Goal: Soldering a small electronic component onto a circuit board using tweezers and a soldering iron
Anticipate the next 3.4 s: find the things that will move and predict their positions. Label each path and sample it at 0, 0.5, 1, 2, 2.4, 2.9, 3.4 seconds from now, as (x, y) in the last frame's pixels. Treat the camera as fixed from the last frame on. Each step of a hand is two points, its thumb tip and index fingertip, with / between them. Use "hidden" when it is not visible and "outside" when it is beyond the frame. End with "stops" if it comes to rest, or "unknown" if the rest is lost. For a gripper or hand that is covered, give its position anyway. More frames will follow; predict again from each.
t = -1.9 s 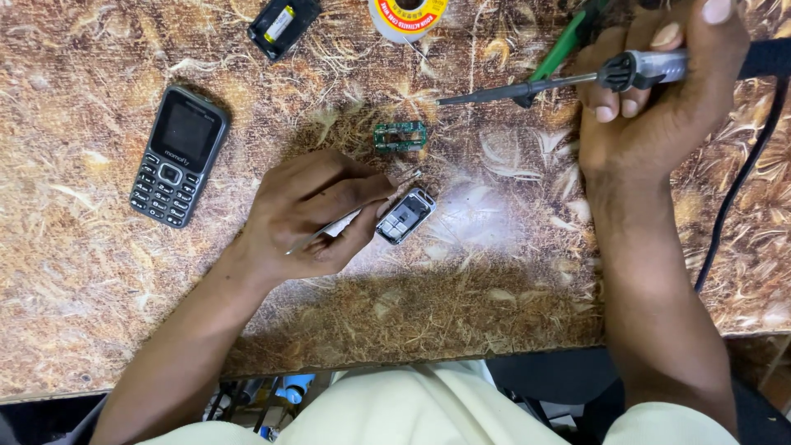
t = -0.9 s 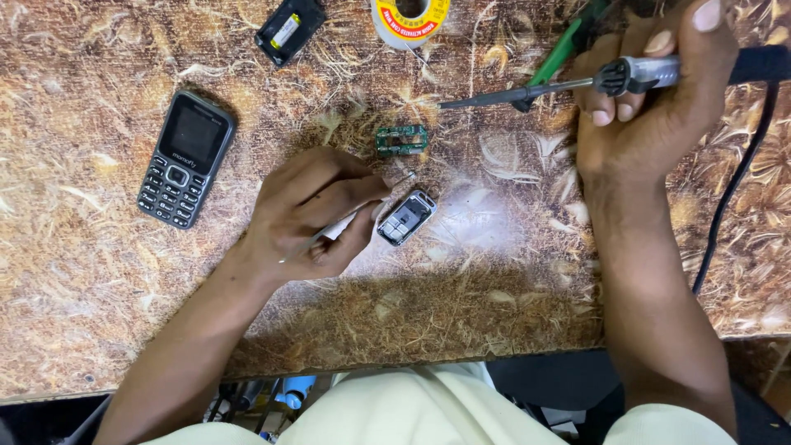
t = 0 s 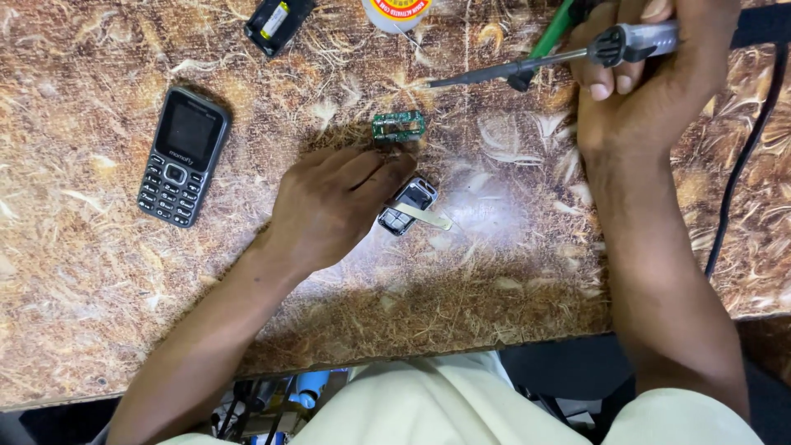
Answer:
metal tweezers: (420, 215) (406, 202) (402, 195) (370, 172) (361, 175) (333, 168) (316, 185)
left hand: (405, 168)/(395, 176) (391, 181)/(394, 175) (395, 187)/(393, 172) (386, 200)/(338, 205) (354, 190)/(345, 188) (340, 176)/(326, 172) (361, 198)/(364, 190)
right hand: outside/(645, 33) outside/(638, 34) outside/(637, 34) outside/(644, 29) outside/(638, 34) outside/(639, 43) outside/(637, 51)

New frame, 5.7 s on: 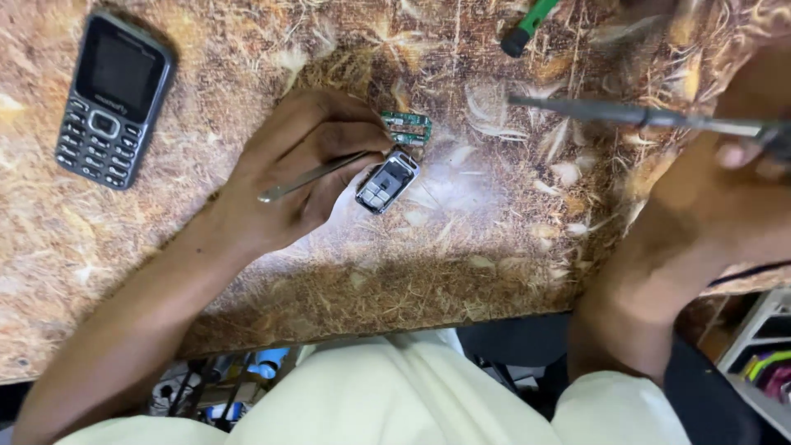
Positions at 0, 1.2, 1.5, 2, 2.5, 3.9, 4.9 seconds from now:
metal tweezers: (324, 171) (338, 191) (333, 193) (332, 196) (331, 202) (335, 198) (338, 198)
soldering iron: (769, 136) (644, 201) (637, 194) (625, 191) (580, 170) (565, 166) (563, 165)
left hand: (375, 168)/(385, 149) (390, 169)/(393, 149) stops
right hand: (775, 80)/(743, 144) (731, 206)/(705, 197) (730, 212)/(688, 192) (716, 173)/(681, 180) (662, 129)/(647, 165) (631, 128)/(634, 157) (629, 123)/(638, 152)

